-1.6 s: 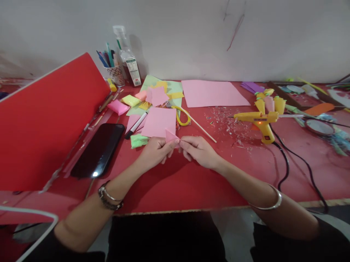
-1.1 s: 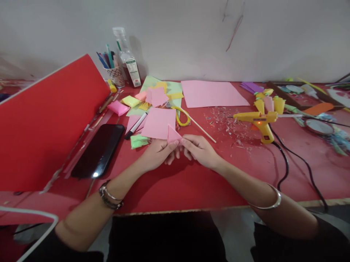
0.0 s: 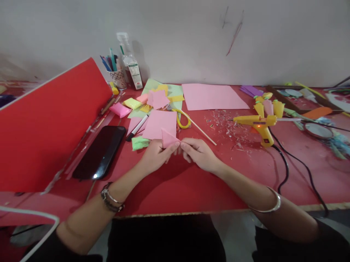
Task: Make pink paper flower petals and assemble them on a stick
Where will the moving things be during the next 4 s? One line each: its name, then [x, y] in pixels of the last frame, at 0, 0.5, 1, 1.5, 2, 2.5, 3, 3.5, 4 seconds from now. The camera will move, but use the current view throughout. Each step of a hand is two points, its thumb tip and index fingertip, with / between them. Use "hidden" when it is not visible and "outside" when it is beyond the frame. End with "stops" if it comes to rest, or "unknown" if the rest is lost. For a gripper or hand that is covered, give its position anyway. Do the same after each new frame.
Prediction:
small folded pink paper triangle: [168, 139] [168, 141] [184, 130] [187, 131] stops
pink paper sheet: [160, 123] [160, 123] [160, 123] [164, 123] [161, 118] [175, 171] [191, 167] [189, 169] [187, 170]
left hand: [179, 144]/[172, 159] [181, 146]/[171, 169] [184, 157]/[173, 173] [171, 145]/[173, 138] [154, 128]/[155, 129] [178, 183]/[182, 173] [176, 186]/[179, 158] [182, 179]/[181, 153] [187, 180]/[181, 150]
right hand: [180, 144]/[181, 156] [181, 143]/[183, 156] [193, 134]/[197, 142] [194, 128]/[204, 138] [190, 133]/[194, 131] [197, 171]/[191, 176] [206, 180]/[204, 185] [194, 167]/[197, 171] [183, 159]/[185, 162]

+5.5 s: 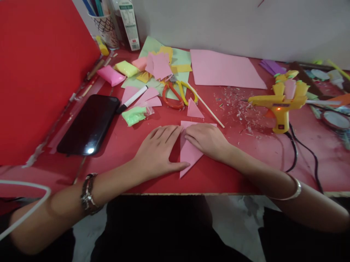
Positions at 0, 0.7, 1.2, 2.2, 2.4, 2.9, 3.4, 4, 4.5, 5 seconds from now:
left hand: [187, 163]/[181, 129] [190, 168]/[181, 138] [191, 171]/[181, 139] [188, 165]/[184, 144] [188, 169]/[184, 146] [189, 171]/[184, 146] [187, 173]/[186, 146] [183, 179]/[189, 146] stops
right hand: [186, 135]/[187, 138] [185, 135]/[189, 140] [186, 135]/[190, 140] [188, 138]/[195, 143] [187, 138]/[194, 143] [186, 137]/[191, 143] [187, 136]/[192, 143] [193, 140]/[190, 138] [197, 190]/[187, 176] [223, 154]/[214, 145]

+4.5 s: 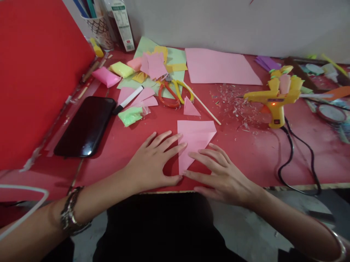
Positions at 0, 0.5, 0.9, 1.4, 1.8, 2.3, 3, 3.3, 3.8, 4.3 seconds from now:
pink paper sheet: [193, 141] [193, 141] [193, 142] [193, 142] [193, 142] [191, 129] [187, 165] [184, 154] [181, 154] [181, 152]
left hand: [179, 177]/[185, 145] [180, 176]/[186, 146] [177, 177]/[186, 145] [181, 178]/[191, 151] [183, 171]/[191, 145] [182, 158]/[191, 141] [179, 164]/[182, 162] [172, 171]/[177, 172] [171, 171]/[164, 171] [165, 161]/[157, 163]
right hand: [194, 187]/[185, 174] [220, 150]/[212, 142] [212, 139]/[204, 124] [201, 140]/[197, 120] [200, 141]/[197, 118] [216, 138]/[204, 124] [202, 171]/[191, 168] [194, 171]/[186, 168] [187, 169]/[189, 172] [184, 159]/[191, 163]

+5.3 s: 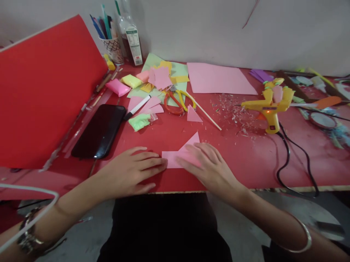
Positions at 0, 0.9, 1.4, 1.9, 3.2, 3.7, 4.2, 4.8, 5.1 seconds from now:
pink paper sheet: [183, 155] [187, 156] [186, 160] [193, 155] [193, 155] [192, 155] stops
pink paper offcut strip: hidden hidden hidden hidden [202, 153] [204, 157] [206, 156] [214, 161] [220, 166]
left hand: [158, 180]/[167, 166] [151, 182]/[163, 168] [161, 185]/[171, 164] [184, 162]/[188, 153] [187, 153]/[188, 145] stops
right hand: [191, 166]/[178, 159] [207, 181]/[200, 171] [192, 166]/[179, 150] [206, 140]/[196, 148] [200, 143]/[200, 137] [207, 149]/[201, 143] [207, 154]/[204, 144] [219, 162]/[213, 154] [224, 167]/[216, 165]

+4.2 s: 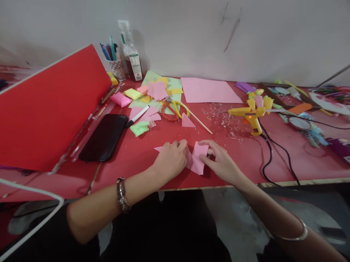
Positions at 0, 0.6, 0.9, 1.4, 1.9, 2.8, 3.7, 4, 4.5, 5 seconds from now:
pink paper sheet: [186, 156] [186, 158] [186, 158] [186, 156] [188, 161] [181, 108] [162, 72] [176, 66] [182, 58] [172, 56]
pink paper offcut strip: [200, 156] [207, 161] [212, 164] [224, 163] [173, 91] [160, 87] hidden hidden hidden hidden
scissors with red and yellow handles: [173, 108] [173, 108] [173, 108] [173, 108] [173, 108] [170, 95] [200, 62] [207, 49] [228, 15] [222, 19]
left hand: [182, 155]/[182, 152] [181, 155]/[183, 151] [181, 154]/[182, 150] [184, 155]/[185, 145] [189, 160]/[181, 138] [175, 111]/[176, 118] [151, 59]/[149, 70] [169, 55]/[163, 66] [176, 56]/[171, 63] [190, 75]/[182, 87]
right hand: [200, 155]/[197, 146] [211, 162]/[206, 154] [215, 166]/[209, 164] [228, 164]/[222, 164] [183, 91]/[178, 92] [170, 106]/[173, 103] [187, 86]/[191, 87] unknown

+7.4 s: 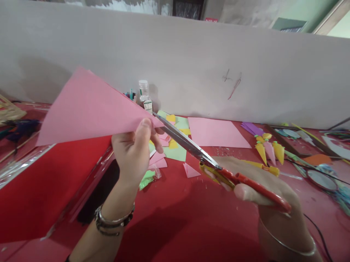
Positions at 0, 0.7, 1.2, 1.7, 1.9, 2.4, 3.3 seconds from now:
pink paper sheet: [90, 109] [94, 112] [97, 108] [102, 109] [100, 110] [108, 113] [114, 112]
left hand: [147, 120]/[155, 139] [152, 121]/[163, 135] [153, 120]/[163, 133] [154, 121]/[162, 134] [153, 120]/[160, 133] [156, 120]/[163, 136] [157, 122]/[162, 138]
right hand: [238, 201]/[220, 190] [252, 191]/[229, 192] unknown

